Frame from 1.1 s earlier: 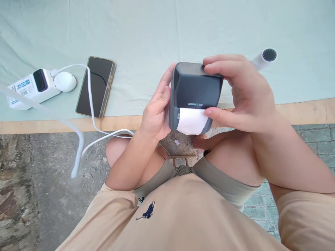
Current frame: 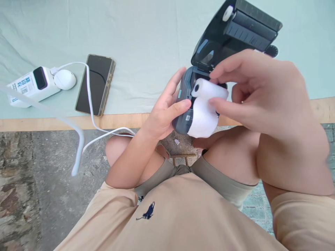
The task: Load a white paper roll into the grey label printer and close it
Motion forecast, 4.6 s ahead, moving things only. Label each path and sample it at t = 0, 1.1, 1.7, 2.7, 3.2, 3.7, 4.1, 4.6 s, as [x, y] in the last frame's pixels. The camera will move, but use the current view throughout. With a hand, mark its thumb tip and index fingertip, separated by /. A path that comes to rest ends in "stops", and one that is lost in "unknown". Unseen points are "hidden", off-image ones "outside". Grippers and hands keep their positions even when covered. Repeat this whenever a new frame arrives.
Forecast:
grey label printer: [199, 98] [199, 95] [195, 98] [198, 96] [199, 99] [197, 98] [191, 96] [197, 96]
thick white paper roll with small core: [208, 94] [313, 43] stops
thin white paper roll with wide black core: [271, 52] [271, 52] [216, 79] [198, 101] hidden hidden hidden [198, 94]
left hand: [189, 95]/[188, 69] [185, 92]/[190, 67] [186, 95]/[185, 69] [191, 113]/[186, 70] [189, 106]/[184, 71] [171, 78]/[188, 68] [165, 77]/[181, 70] [183, 90]/[189, 72]
right hand: [212, 102]/[210, 81] [243, 81]/[258, 39] [222, 94]/[231, 64] unknown

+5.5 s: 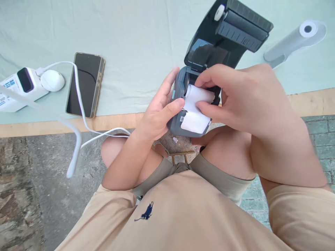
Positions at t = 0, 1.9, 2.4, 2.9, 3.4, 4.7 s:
grey label printer: [195, 96] [191, 94] [190, 93] [190, 90] [193, 88] [187, 95]
thick white paper roll with small core: [292, 43] [214, 71] [195, 90] [190, 95] [192, 99] hidden
thin white paper roll with wide black core: [199, 98] hidden hidden hidden hidden [253, 59]
left hand: [182, 94]/[182, 69] [179, 89]/[182, 65] [178, 85]/[181, 65] [192, 95]/[181, 67] [190, 104]/[177, 66] [156, 78]/[179, 81]
right hand: [201, 105]/[202, 91] [206, 102]/[213, 59] [210, 92]/[211, 90] [201, 100]/[204, 81] [223, 74]/[238, 9] [198, 112]/[193, 61]

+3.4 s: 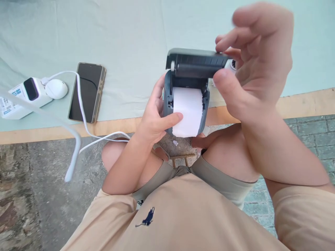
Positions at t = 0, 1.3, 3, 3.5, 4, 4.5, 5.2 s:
grey label printer: [188, 94] [184, 100] [188, 97] [187, 96] [188, 98] [187, 98] [184, 97]
thick white paper roll with small core: [187, 105] hidden [278, 42] [280, 47] stops
thin white paper roll with wide black core: hidden [239, 69] [239, 69] [223, 77] [240, 58] hidden [179, 100]
left hand: [186, 109]/[173, 73] [154, 85]/[176, 88] [168, 88]/[183, 84] [169, 86]/[184, 79] [169, 87]/[184, 79] [171, 90]/[184, 80] [172, 93]/[180, 81]
right hand: [215, 82]/[223, 27] [194, 116]/[187, 71] [257, 57]/[271, 29] [219, 87]/[215, 64] [235, 71]/[244, 27] [209, 96]/[212, 32] [190, 108]/[187, 107]

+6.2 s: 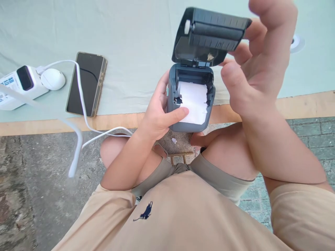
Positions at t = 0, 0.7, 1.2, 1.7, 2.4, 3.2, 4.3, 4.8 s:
grey label printer: [192, 92] [190, 95] [192, 99] [190, 96] [190, 89] [191, 95] stops
thick white paper roll with small core: [296, 44] [296, 44] [296, 44] [296, 44] hidden hidden [277, 51] [212, 76]
thin white paper roll with wide black core: [193, 97] hidden hidden hidden [189, 95] [233, 69] stops
left hand: [189, 106]/[184, 73] [188, 114]/[178, 76] [185, 99]/[187, 83] [159, 79]/[186, 77] [156, 73]/[187, 81] [171, 87]/[171, 69] [173, 79]/[179, 66] [179, 85]/[177, 65]

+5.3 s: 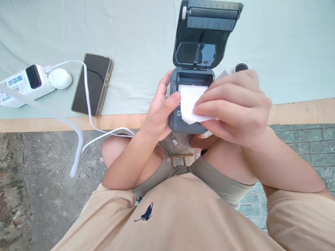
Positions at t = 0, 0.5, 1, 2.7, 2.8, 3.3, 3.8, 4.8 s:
thick white paper roll with small core: [193, 100] [197, 102] hidden [197, 100] [197, 100] [275, 54] [272, 56] [285, 55]
thin white paper roll with wide black core: [237, 70] [237, 70] [237, 70] [237, 70] [237, 70] [237, 70] [237, 70] [214, 81]
left hand: [182, 90]/[182, 71] [198, 113]/[177, 69] [194, 110]/[178, 67] [178, 87]/[188, 75] [180, 89]/[189, 74] [178, 85]/[189, 74] [178, 86]/[187, 69] [189, 95]/[190, 74]
right hand: [199, 113]/[200, 110] [221, 87]/[233, 50] [208, 105]/[206, 103] [219, 80]/[213, 80] [202, 97]/[200, 87] [282, 53]/[260, 42] [262, 61]/[275, 24] [223, 90]/[212, 58]

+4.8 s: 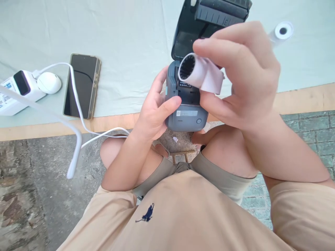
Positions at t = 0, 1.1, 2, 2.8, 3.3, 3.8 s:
thin white paper roll with wide black core: [200, 73] [189, 96] hidden hidden hidden [189, 91]
left hand: [179, 91]/[179, 67] [185, 108]/[175, 69] [179, 102]/[178, 74] [154, 77]/[179, 81] [158, 79]/[171, 79] [177, 94]/[176, 73]
right hand: [214, 83]/[197, 46] [225, 63]/outside [203, 97]/[194, 69] [200, 92]/[191, 63] [197, 109]/[185, 58] [253, 23]/[250, 46]

